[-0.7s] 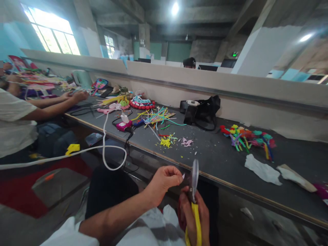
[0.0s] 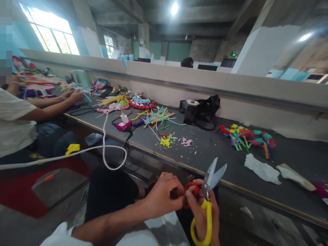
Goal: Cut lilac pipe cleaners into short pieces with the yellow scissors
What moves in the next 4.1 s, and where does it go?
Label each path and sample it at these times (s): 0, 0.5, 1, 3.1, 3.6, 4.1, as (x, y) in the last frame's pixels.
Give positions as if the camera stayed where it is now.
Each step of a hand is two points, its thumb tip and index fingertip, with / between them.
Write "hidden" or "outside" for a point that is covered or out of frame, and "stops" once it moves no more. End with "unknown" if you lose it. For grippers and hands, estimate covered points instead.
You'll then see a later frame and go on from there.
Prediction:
scissors with yellow and red handles: (204, 193) (191, 199) (185, 200) hidden hidden hidden
left hand: (183, 198)/(184, 199) (180, 177)/(178, 177) (182, 173)/(178, 180) (197, 154)/(195, 153) (198, 154)/(197, 154) (185, 164)/(184, 167)
right hand: (189, 191)/(195, 184) (179, 194)/(179, 189) (175, 195)/(175, 193) unknown

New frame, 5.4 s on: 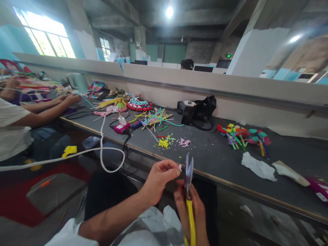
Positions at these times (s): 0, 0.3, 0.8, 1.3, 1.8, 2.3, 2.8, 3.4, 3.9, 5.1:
scissors with yellow and red handles: (189, 197) (184, 199) (186, 199) (186, 200) (185, 201) (186, 202) (186, 202) (185, 202) (200, 193) hidden
short lilac pipe cleaner piece: (180, 167) (181, 167) (182, 169) (182, 169) (181, 169) (182, 169) (182, 170) (180, 168) (181, 177) (177, 169)
left hand: (182, 172)/(178, 173) (183, 172)/(179, 174) (185, 173)/(179, 175) (184, 173)/(180, 175) (183, 174)/(179, 175) (184, 174)/(180, 175) (183, 174)/(179, 176) (183, 171)/(178, 173) (177, 179)/(178, 183) (176, 172)/(174, 175)
right hand: (178, 189)/(179, 184) (174, 192)/(175, 189) (176, 194)/(175, 193) (176, 194)/(175, 195) (175, 194)/(175, 197) (176, 194)/(175, 198) (176, 195)/(174, 197) (177, 195)/(174, 199) (187, 188)/(190, 181) unknown

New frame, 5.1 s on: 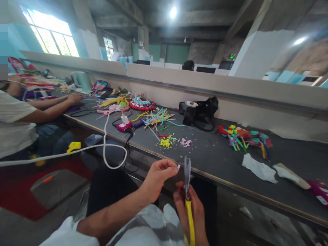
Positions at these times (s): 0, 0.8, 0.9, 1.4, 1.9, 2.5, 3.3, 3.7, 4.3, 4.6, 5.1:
scissors with yellow and red handles: hidden (184, 199) (184, 199) (185, 200) (185, 201) (185, 202) (186, 202) (186, 197) (198, 192) (203, 185) (209, 183)
left hand: (178, 170)/(176, 172) (181, 169)/(179, 172) (182, 169)/(179, 172) (183, 169)/(180, 173) (184, 170)/(181, 174) (185, 170)/(182, 173) (184, 169)/(181, 173) (186, 172)/(180, 176) (182, 172)/(179, 176) (184, 183)/(183, 188) (183, 179)/(185, 187)

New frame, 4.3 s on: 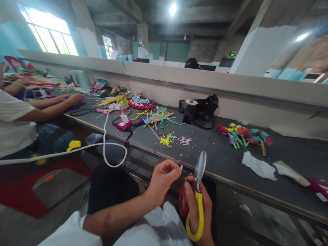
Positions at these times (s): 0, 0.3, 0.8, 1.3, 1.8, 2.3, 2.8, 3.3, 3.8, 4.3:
scissors with yellow and red handles: (197, 190) (202, 183) (208, 181) (201, 179) (184, 195) (183, 195) (183, 197) stops
left hand: (181, 170)/(178, 174) (183, 181)/(181, 186) (182, 177)/(184, 184) (181, 182)/(180, 184) (181, 169)/(178, 173) (182, 169)/(178, 173) (183, 171)/(179, 173) (182, 172)/(179, 174) (181, 170)/(178, 172) (180, 168)/(177, 170)
right hand: (185, 185)/(184, 182) (189, 177)/(193, 172) (193, 173)/(197, 169) (187, 173)/(191, 167) (173, 189)/(174, 185) (174, 190)/(174, 186) (176, 190)/(175, 188) (175, 189)/(174, 188) (174, 189)/(172, 190) (175, 191)/(172, 194)

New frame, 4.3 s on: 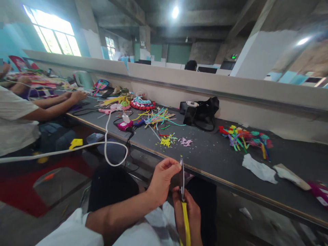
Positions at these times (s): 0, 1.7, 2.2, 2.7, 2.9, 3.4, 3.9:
scissors with yellow and red handles: (183, 200) (228, 170) (224, 168) (224, 165) stops
left hand: (181, 168)/(178, 170) (178, 144)/(178, 146) (170, 132)/(172, 132) (173, 135)/(174, 136) (169, 133)/(170, 134) (161, 124)/(161, 126) (164, 126)/(166, 126)
right hand: (176, 192)/(173, 194) (226, 167)/(226, 163) (214, 154)/(215, 149) (179, 141)/(177, 138) (183, 140)/(182, 142) (171, 123)/(171, 123) (156, 115)/(156, 113)

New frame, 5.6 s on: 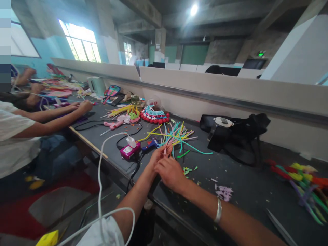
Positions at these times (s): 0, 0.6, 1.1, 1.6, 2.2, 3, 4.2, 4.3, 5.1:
long lilac-pink pipe cleaner: (170, 146) (169, 146) (131, 197) (204, 231) outside outside outside outside outside
left hand: (166, 144)/(169, 143) (170, 147)/(173, 146) (170, 147)/(171, 147) (173, 180)/(176, 171) outside outside outside outside outside
right hand: (157, 171)/(156, 173) (162, 158)/(164, 156) (148, 238)/(145, 229) outside outside outside outside outside outside

